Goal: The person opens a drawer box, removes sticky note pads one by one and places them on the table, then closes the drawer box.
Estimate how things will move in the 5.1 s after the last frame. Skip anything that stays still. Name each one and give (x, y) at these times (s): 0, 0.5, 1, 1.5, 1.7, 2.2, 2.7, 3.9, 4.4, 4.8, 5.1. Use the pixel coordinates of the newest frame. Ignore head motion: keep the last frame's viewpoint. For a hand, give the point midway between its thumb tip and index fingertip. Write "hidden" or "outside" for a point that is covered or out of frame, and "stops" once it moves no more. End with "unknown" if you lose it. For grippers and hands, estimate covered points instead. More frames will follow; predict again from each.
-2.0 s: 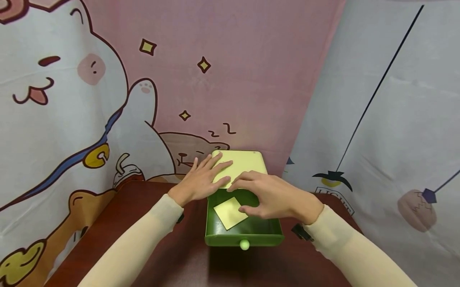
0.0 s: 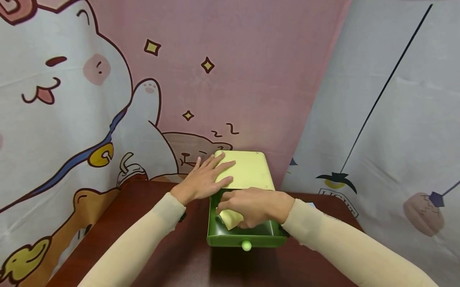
yellow sticky note pad: (232, 217) (231, 219) (232, 220) (231, 220) (232, 219) (233, 216) (235, 215) (238, 206) (245, 201) (250, 196) (256, 194)
right hand: (234, 222) (234, 224) (233, 226) (234, 228) (233, 226) (234, 224) (236, 224) (238, 212) (244, 206) (250, 201) (255, 198)

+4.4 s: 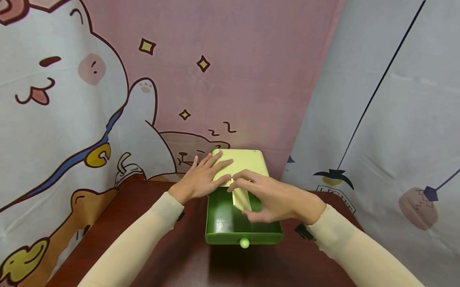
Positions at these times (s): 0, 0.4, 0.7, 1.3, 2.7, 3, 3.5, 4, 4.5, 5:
yellow sticky note pad: (242, 199) (247, 194) (253, 191) (269, 190) (292, 198) (296, 200) (302, 204) (305, 205) (309, 207) (312, 208)
right hand: (241, 204) (247, 199) (252, 196) (269, 191) (293, 199) (297, 201) (303, 204) (305, 205) (309, 206) (313, 206)

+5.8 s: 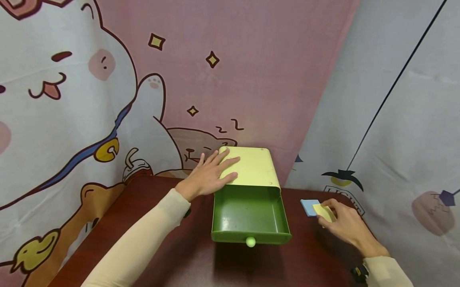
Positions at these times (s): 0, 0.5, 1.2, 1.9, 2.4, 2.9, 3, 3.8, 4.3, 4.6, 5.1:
yellow sticky note pad: (324, 212) (321, 218) (318, 222) (317, 223) (317, 225) (326, 228) stops
right hand: (325, 212) (325, 219) (323, 225) (323, 225) (322, 224) (323, 221) (323, 219) (307, 208) (296, 212) (285, 225) (266, 243)

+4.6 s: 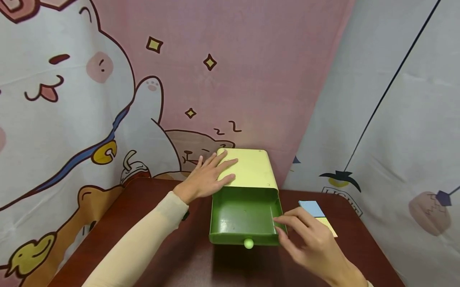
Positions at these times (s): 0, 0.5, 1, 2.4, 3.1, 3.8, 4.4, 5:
green drawer with round knob: (248, 218) (248, 218) (248, 219) (248, 211) (247, 204) (247, 199) (246, 197) (245, 194)
right hand: (282, 226) (264, 245) (253, 255) (252, 235) (251, 224) (250, 213) (249, 205) (248, 202)

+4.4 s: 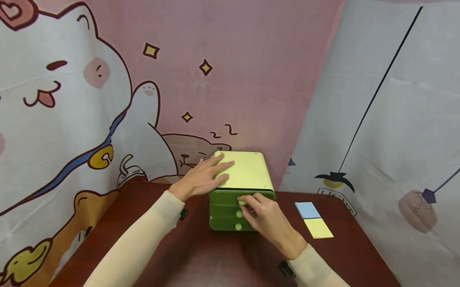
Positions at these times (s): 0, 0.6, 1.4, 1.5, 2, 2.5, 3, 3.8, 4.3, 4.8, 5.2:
right hand: (246, 207) (244, 203) (244, 203) (244, 204) (243, 213) (241, 217) stops

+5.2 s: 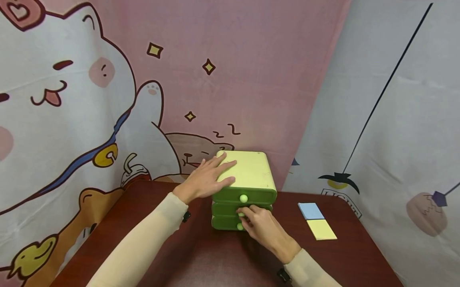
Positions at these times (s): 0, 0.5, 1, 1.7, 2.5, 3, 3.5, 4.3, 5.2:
green drawer with round knob: (242, 210) (242, 213) (242, 215) (242, 218) (241, 222) (242, 223) (242, 226) (242, 228) (242, 232)
right hand: (244, 217) (244, 221) (244, 225) (244, 233) (245, 241) (244, 245) (244, 249) (243, 254) (243, 263)

